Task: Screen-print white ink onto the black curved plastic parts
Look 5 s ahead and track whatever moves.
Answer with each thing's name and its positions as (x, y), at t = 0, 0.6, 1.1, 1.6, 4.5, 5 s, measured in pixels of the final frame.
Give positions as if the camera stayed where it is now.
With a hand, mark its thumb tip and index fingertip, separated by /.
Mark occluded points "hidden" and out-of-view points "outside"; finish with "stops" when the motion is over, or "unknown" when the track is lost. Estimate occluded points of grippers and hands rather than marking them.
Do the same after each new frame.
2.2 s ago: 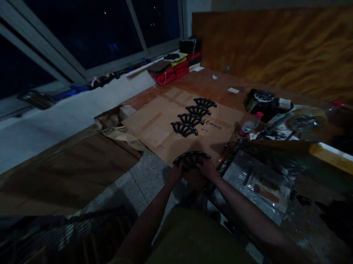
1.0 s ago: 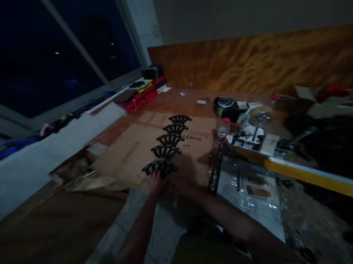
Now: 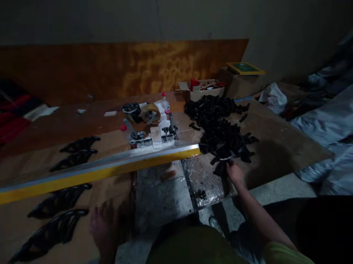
screen-printing frame with green mesh: (110, 167) (110, 167) (110, 167) (137, 207) (156, 150) (150, 199)
black curved plastic part: (225, 161) (177, 161) (146, 179) hidden (90, 220) (90, 220)
right hand: (228, 164)/(231, 164) (188, 157)/(193, 158) (159, 178)/(157, 169) unknown

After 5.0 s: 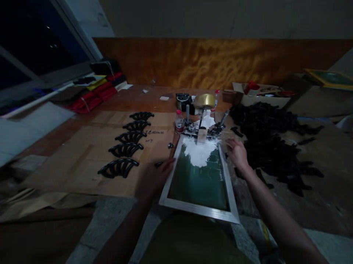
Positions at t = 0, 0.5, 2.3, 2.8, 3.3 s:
screen-printing frame with green mesh: (199, 176) (197, 174) (212, 135) (212, 135) (202, 172)
black curved plastic part: hidden hidden (242, 165) (198, 160) hidden
right hand: (226, 146)/(223, 141) (208, 163)/(202, 162) (249, 172)/(243, 171) (202, 163)/(199, 159) (225, 158)/(221, 158)

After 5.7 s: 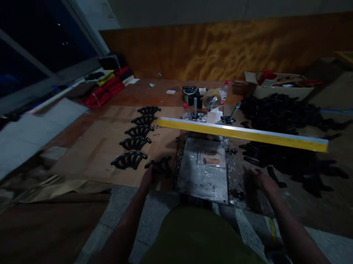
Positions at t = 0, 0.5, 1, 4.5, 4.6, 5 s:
screen-printing frame with green mesh: (232, 133) (232, 133) (213, 160) (208, 170) (207, 170) (204, 169)
black curved plastic part: (254, 173) (211, 153) hidden hidden hidden hidden
right hand: (250, 169)/(253, 172) (218, 159)/(214, 154) (232, 148)/(229, 143) unknown

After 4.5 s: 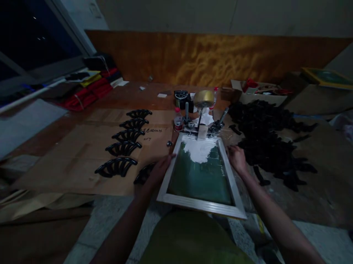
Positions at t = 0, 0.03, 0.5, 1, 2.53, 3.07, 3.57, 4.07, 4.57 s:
screen-printing frame with green mesh: (200, 172) (200, 172) (197, 171) (198, 173) (218, 126) stops
bunch of black curved plastic parts: (145, 174) (145, 174) (145, 174) (145, 174) (146, 176) (141, 173) (140, 172) (140, 170) (138, 168)
small ink squeegee: hidden hidden (199, 151) (200, 162) hidden hidden hidden hidden hidden
left hand: (170, 157)/(175, 155) (171, 159)/(174, 156) (175, 165)/(173, 160) (175, 165)/(174, 160) (132, 188)/(141, 195) (140, 187)/(141, 183) (141, 181)/(140, 180) (142, 180)/(140, 176) (136, 182)/(139, 178)

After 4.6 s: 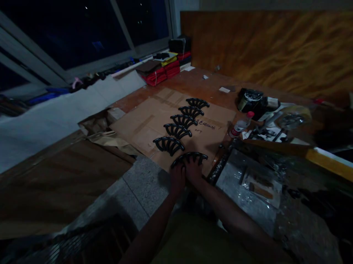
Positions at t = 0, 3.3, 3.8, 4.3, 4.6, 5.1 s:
bunch of black curved plastic parts: (189, 158) (220, 112) stops
black curved plastic part: hidden hidden hidden outside (315, 207) (259, 183)

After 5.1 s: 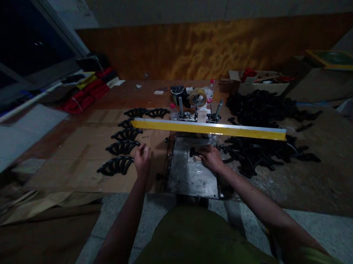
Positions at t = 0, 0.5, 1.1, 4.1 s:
screen-printing frame with green mesh: (205, 129) (198, 163) (192, 165) (195, 162)
left hand: (147, 148)/(145, 144) (162, 145)/(169, 149) (171, 160)/(172, 155) (160, 146)/(168, 146)
right hand: (200, 156)/(196, 151) (222, 142)/(220, 139) (201, 139)/(201, 139) unknown

